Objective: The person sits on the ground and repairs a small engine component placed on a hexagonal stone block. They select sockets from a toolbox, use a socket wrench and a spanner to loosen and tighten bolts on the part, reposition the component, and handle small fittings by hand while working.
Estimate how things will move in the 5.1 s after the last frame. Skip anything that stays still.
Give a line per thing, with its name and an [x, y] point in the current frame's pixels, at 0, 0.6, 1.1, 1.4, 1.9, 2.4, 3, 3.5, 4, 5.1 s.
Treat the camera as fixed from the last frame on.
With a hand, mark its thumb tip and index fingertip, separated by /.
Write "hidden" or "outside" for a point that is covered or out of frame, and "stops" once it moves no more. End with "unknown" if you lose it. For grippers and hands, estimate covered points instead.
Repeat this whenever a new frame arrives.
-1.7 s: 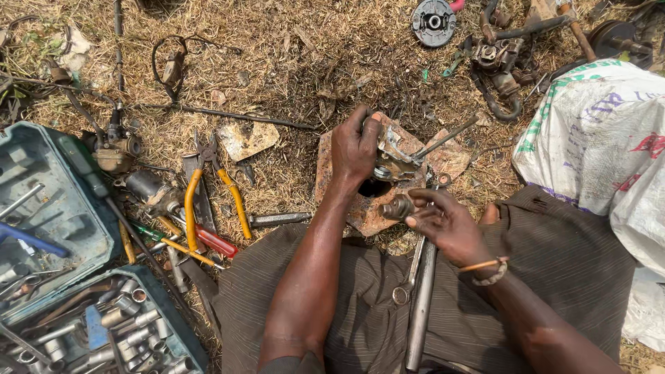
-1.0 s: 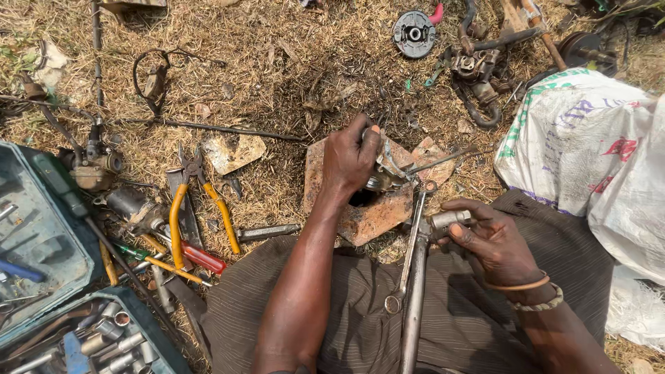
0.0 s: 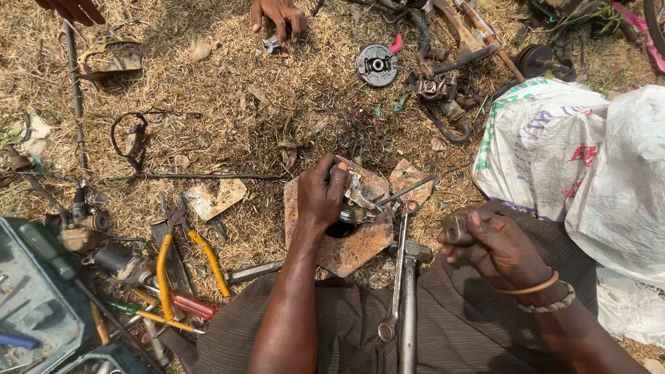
metal cylinder head with long stud: [354, 197] [358, 200] [365, 207] [370, 210] stops
cylindrical stud extractor socket: [457, 229] [472, 188] [477, 178] [477, 205] [483, 208] [483, 215] [466, 209] [466, 205] [462, 205] [446, 214]
left hand: [340, 164]/[342, 176] [343, 160]/[345, 177] [371, 171]/[364, 179] [378, 175]/[368, 180] [378, 174]/[369, 177] [377, 173]/[369, 179] [384, 174]/[374, 176] [385, 173]/[375, 173] stops
right hand: [475, 221]/[448, 221] [492, 169]/[466, 172] [487, 181]/[476, 163] [485, 211]/[474, 191] [502, 187]/[470, 212] [503, 202]/[478, 203] [469, 204]/[464, 195] [460, 212]/[461, 197] [460, 219]/[458, 193] [458, 232]/[468, 206]

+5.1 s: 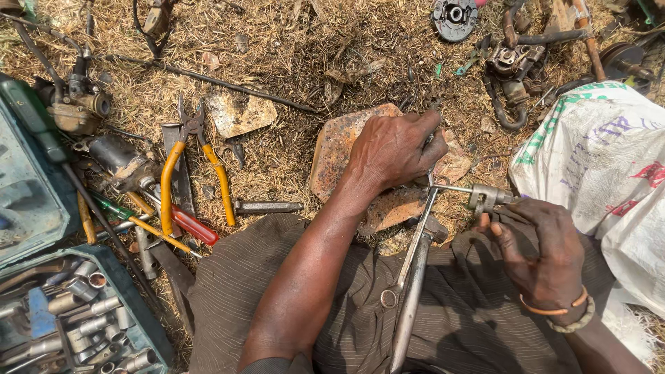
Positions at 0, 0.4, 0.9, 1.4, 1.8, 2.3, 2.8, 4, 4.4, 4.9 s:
metal cylinder head with long stud: [426, 172] [427, 176] [430, 186] [436, 184] [431, 181] [405, 160] stops
cylindrical stud extractor socket: [488, 199] [441, 190] [448, 203] [486, 207] [485, 201] [484, 196] [493, 199] stops
long offset ring spanner: [417, 239] [417, 239] [417, 239] [417, 239] [417, 239] [417, 239] [417, 239] [606, 258] [624, 254] outside
left hand: [440, 135]/[428, 131] [439, 136]/[423, 134] [436, 154]/[422, 150] [433, 150]/[417, 138] [431, 144]/[414, 140] [456, 175]/[468, 151] [466, 198]/[481, 177] [458, 193]/[478, 175] stops
right hand: [495, 221]/[518, 197] [501, 169]/[437, 191] [456, 199]/[445, 188] [492, 191]/[468, 188] [485, 198]/[469, 184] [478, 202]/[480, 172] [490, 204]/[510, 171] [612, 246]/[604, 240] [631, 238]/[613, 232] outside

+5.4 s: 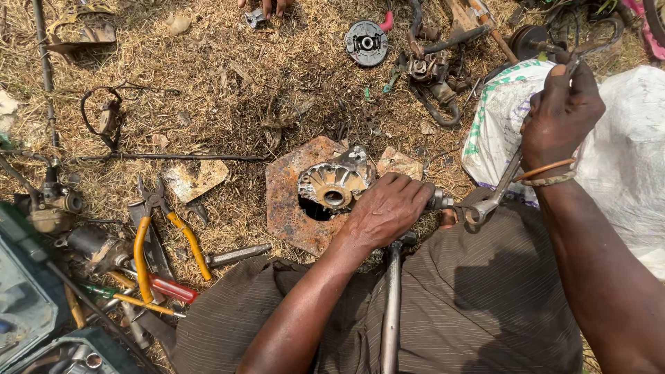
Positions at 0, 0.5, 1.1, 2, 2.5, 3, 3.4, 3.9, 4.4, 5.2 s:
metal cylinder head with long stud: [336, 182] [336, 182] [336, 182] [334, 187] [313, 182] [306, 180] [319, 160] [308, 171] [313, 180] [309, 181]
cylindrical stud extractor socket: [439, 199] [439, 201] [440, 201] [438, 195] [409, 194] stops
long offset ring spanner: [535, 135] [487, 113] [480, 113] [513, 116] [476, 119] [482, 134] [545, 191] [472, 170] [487, 159] [484, 196]
left hand: [416, 200]/[423, 186] [417, 204]/[426, 187] [417, 205]/[428, 186] [429, 200]/[437, 178] [384, 145]/[367, 158] [365, 153]/[359, 163] [378, 140]/[373, 140] [374, 151]/[349, 160] [357, 140]/[346, 155] [365, 140]/[350, 144]
right hand: [563, 66]/[553, 57] [489, 62]/[489, 58] [488, 67]/[489, 58] [610, 32]/[565, 45] [581, 34]/[540, 51] [561, 99]/[521, 108] [619, 140]/[578, 138] [530, 101]/[515, 115] [557, 95]/[539, 110] [569, 196]/[554, 215]

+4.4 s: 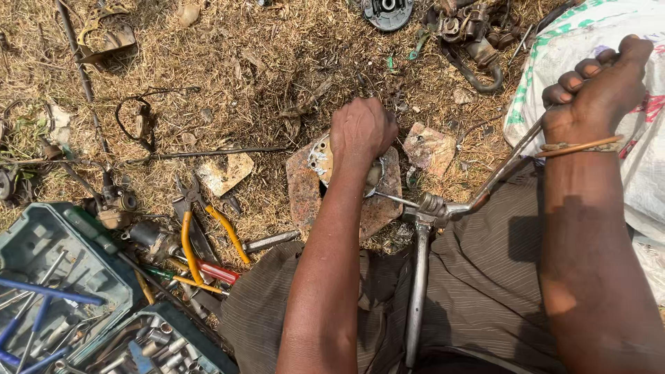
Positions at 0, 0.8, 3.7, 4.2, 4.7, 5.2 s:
metal cylinder head with long stud: [338, 161] [334, 167] [342, 188] [345, 170] [328, 176] [326, 172]
long offset ring spanner: [525, 143] [535, 200] hidden [514, 72] [523, 128] [510, 102]
left hand: [383, 114]/[372, 131] [391, 115]/[375, 120] [353, 122]/[351, 141] [343, 120]/[331, 130] [362, 130]/[350, 139] [371, 119]/[352, 110]
right hand: [636, 41]/[608, 62] [637, 168]/[615, 190] unknown

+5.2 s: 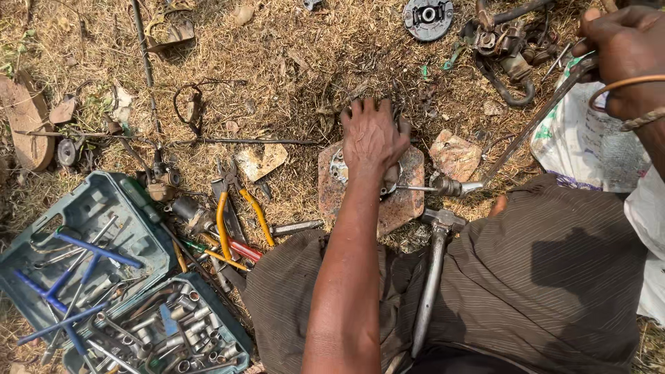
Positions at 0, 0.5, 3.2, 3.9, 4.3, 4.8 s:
metal cylinder head with long stud: [353, 168] [352, 168] [354, 170] [358, 197] [373, 179] [357, 173]
long offset ring spanner: [540, 116] [513, 119] hidden [527, 266] [520, 244] [510, 237]
left hand: [402, 121]/[384, 112] [405, 123]/[395, 114] [403, 138]/[403, 127] [390, 215]/[378, 189] [394, 187]/[377, 159] [390, 137]/[371, 138]
right hand: [592, 14]/[593, 26] outside/[569, 36] unknown

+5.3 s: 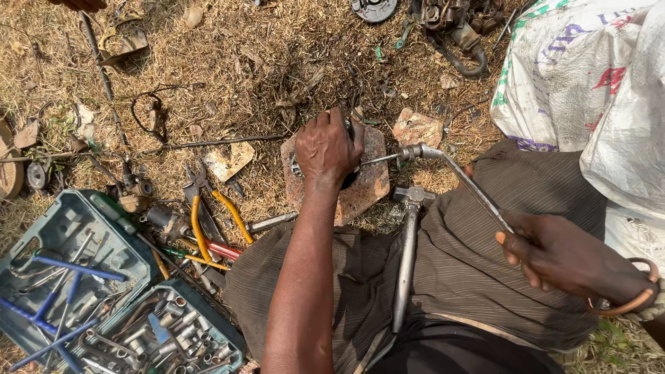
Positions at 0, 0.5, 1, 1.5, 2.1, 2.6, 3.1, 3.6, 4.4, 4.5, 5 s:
metal cylinder head with long stud: [324, 161] [324, 160] [321, 154] [332, 154] [340, 156] [342, 167] stops
long offset ring spanner: [488, 203] [480, 213] [455, 218] [455, 220] [468, 185] [410, 190] stops
left hand: [354, 118]/[335, 122] [357, 112]/[337, 120] [363, 104]/[335, 97] [361, 104]/[347, 122] [349, 113]/[336, 130] [360, 119]/[345, 118] [361, 118]/[343, 118] [358, 116]/[340, 118] stops
right hand: [499, 233]/[506, 244] [502, 264]/[502, 236] [463, 271]/[472, 238] [470, 276]/[465, 245] [465, 235]/[466, 215] [374, 184]/[372, 142] [408, 174]/[401, 160] [415, 152]/[408, 162] [414, 172]/[408, 148] [415, 176]/[408, 148] [410, 186]/[408, 162]

